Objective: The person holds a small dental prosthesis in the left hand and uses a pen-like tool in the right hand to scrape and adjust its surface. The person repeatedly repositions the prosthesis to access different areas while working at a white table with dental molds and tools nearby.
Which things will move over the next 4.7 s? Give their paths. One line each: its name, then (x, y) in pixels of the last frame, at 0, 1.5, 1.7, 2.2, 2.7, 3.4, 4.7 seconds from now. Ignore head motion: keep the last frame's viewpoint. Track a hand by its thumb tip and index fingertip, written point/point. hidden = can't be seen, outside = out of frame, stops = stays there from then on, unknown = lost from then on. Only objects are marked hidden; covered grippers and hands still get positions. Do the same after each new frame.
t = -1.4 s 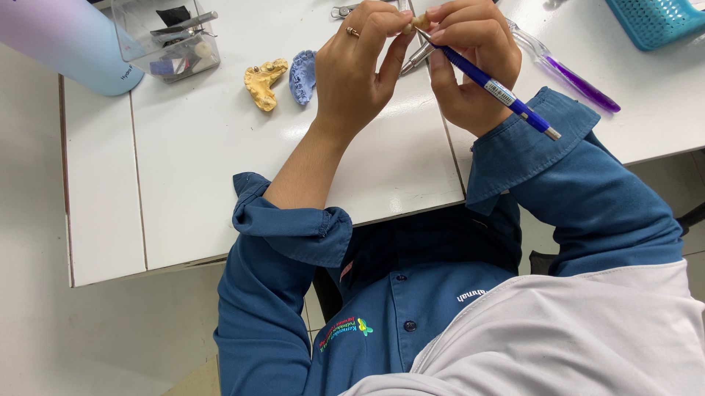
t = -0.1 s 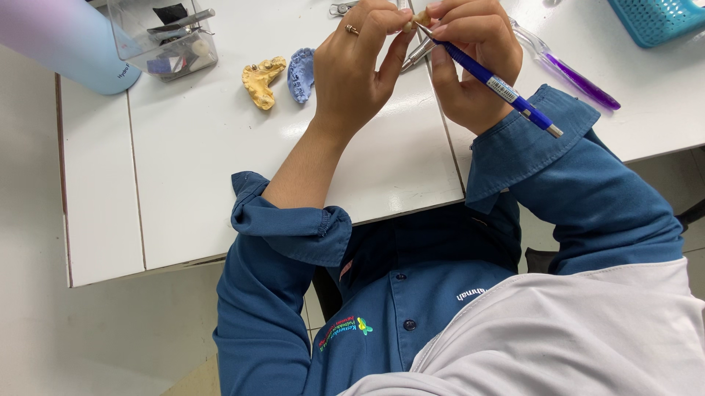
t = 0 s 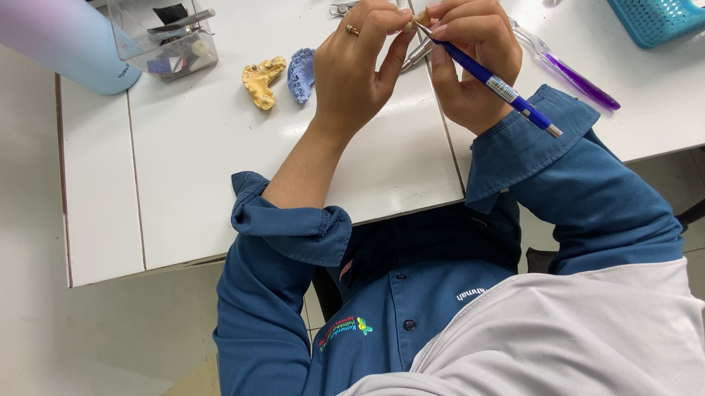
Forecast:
small beige dental prosthesis: (420, 20) (424, 16) (425, 15) (422, 30) hidden hidden (406, 30)
blue mechanical pencil: (489, 80) (497, 78) (497, 78) (494, 90) (515, 47) (404, 94) (491, 88)
left hand: (413, 28)/(402, 22) (414, 26)/(406, 22) (414, 27)/(406, 21) (416, 37)/(406, 35) (366, 21)/(359, 8) (387, 19)/(386, 8) (394, 35)/(395, 23)
right hand: (436, 42)/(442, 31) (442, 40)/(446, 30) (444, 40)/(448, 28) (441, 50)/(445, 42) (464, 14)/(466, 20) (400, 74)/(387, 61) (436, 52)/(441, 40)

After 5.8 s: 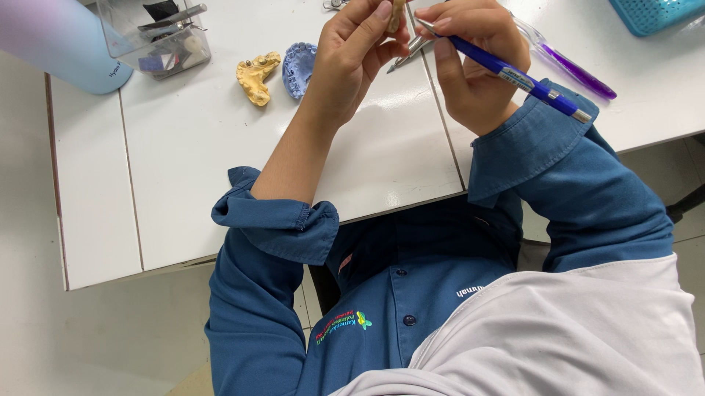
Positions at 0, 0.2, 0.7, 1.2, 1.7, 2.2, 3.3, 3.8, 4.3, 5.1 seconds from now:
small beige dental prosthesis: (397, 14) (401, 17) (400, 27) (396, 30) (400, 19) (409, 15) (404, 19) (403, 18) stops
blue mechanical pencil: (503, 70) (500, 71) (477, 53) (446, 53) (450, 52) (493, 65) (507, 54) stops
left hand: (383, 11)/(404, 16) (386, 14)/(402, 2) (396, 21)/(401, 23) (387, 20)/(396, 29) (402, 33)/(397, 16) (408, 31)/(402, 6) (409, 28)/(404, 5) (409, 27)/(404, 6) (411, 23)/(405, 8) (414, 21)/(405, 12)
right hand: (438, 35)/(442, 27) (438, 32)/(443, 25) (423, 22)/(422, 18) (408, 30)/(404, 20) (414, 26)/(423, 21) (442, 34)/(448, 9) (432, 32)/(443, 21) stops

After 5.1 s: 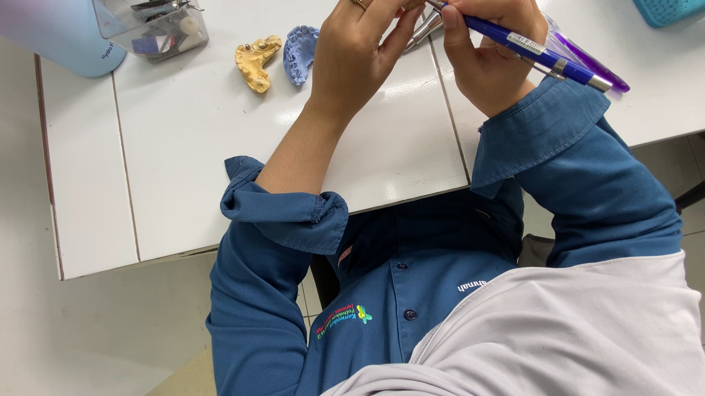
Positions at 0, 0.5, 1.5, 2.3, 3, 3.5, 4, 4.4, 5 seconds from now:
blue mechanical pencil: (520, 43) (539, 46) (511, 60) (515, 54) (515, 53) (518, 53) (516, 54) (512, 56) (538, 38)
left hand: (422, 10)/(414, 0) (414, 8)/outside (420, 8)/outside (420, 7)/outside (419, 6)/outside (418, 5)/outside (419, 4)/outside (420, 3)/outside outside
right hand: (442, 19)/(455, 11) (463, 26)/(476, 11) (448, 22)/(463, 13) (445, 17)/(457, 7) (445, 16)/(458, 6) (445, 14)/(458, 5) (446, 15)/(458, 9) (441, 16)/(454, 12) (450, 13)/(455, 5)

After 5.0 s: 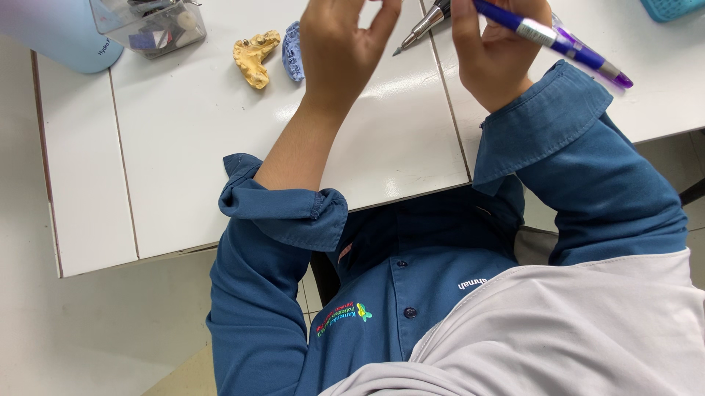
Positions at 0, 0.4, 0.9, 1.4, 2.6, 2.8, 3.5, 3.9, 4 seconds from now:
blue mechanical pencil: (536, 32) (430, 46) (427, 50) (427, 52) (428, 49) (429, 47) (427, 42) stops
right hand: (449, 7)/outside (387, 64)/(396, 62) (384, 65)/(393, 63) (383, 67)/(391, 64) (383, 62)/(391, 63) (385, 62)/(392, 61) (383, 58)/(390, 54) (385, 54)/(393, 53) (387, 51)/(393, 51)

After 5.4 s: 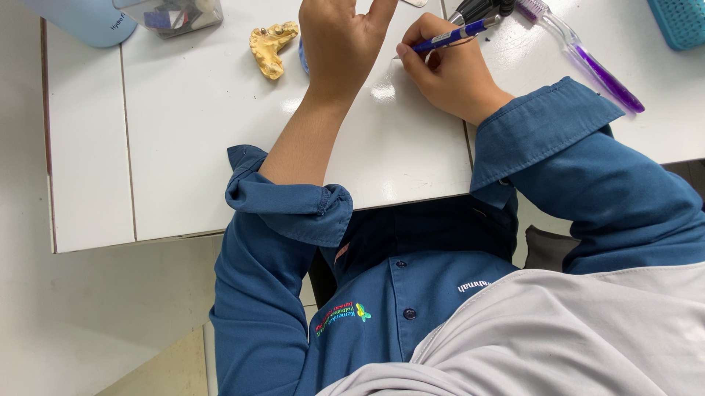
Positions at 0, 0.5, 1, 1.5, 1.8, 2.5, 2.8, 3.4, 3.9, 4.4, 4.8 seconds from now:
small beige dental prosthesis: hidden hidden hidden hidden (432, 0) (438, 9) (438, 12) (441, 15) outside outside (428, 14)
blue mechanical pencil: (447, 38) (477, 48) (470, 51) (476, 54) (477, 51) (479, 53) (478, 53) (481, 54) (613, 24) (649, 22) (555, 61)
purple toothbrush: (579, 51) (579, 51) (579, 51) (579, 51) (579, 51) (579, 51) (579, 51) (579, 51) (579, 51) (654, 74) hidden
left hand: outside outside (424, 5)/outside (424, 1)/outside (427, 11)/(435, 1) (429, 10)/outside (428, 8)/(434, 0) (431, 14)/(439, 6) outside outside (412, 3)/(425, 9)
right hand: (400, 51)/(407, 51) (449, 9)/(439, 6) (436, 4)/(439, 3) (439, 10)/(442, 10) (441, 7)/(444, 13) (442, 5)/(443, 13) (446, 5)/(442, 11) (449, 7)/(443, 16) (590, 33)/(598, 19) (617, 18)/(625, 16) (532, 21)/(535, 20)

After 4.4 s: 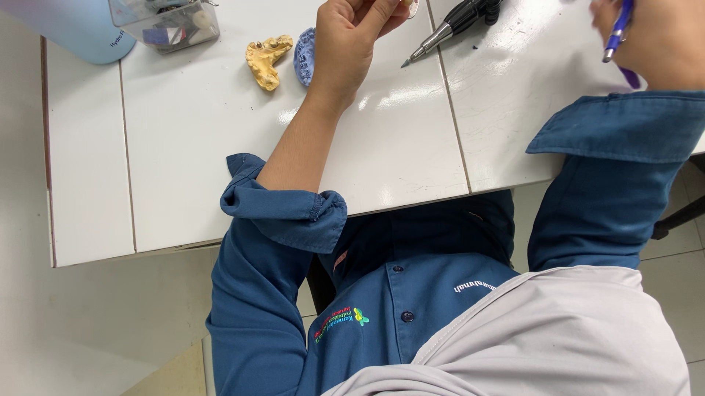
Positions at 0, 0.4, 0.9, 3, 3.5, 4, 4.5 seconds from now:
small beige dental prosthesis: (409, 6) (408, 20) (416, 24) hidden hidden hidden hidden
blue mechanical pencil: (621, 20) (533, 60) (523, 63) (526, 66) (515, 55) (496, 60) (488, 63)
left hand: outside (393, 10)/(406, 15) (403, 16)/(415, 21) (401, 12)/(412, 14) (399, 5)/(410, 4) outside outside
right hand: (591, 17)/(599, 15) (509, 23)/(511, 22) (494, 28)/(497, 28) (492, 33)/(496, 25) (478, 28)/(475, 29) (452, 27)/(448, 30) (452, 27)/(450, 27)

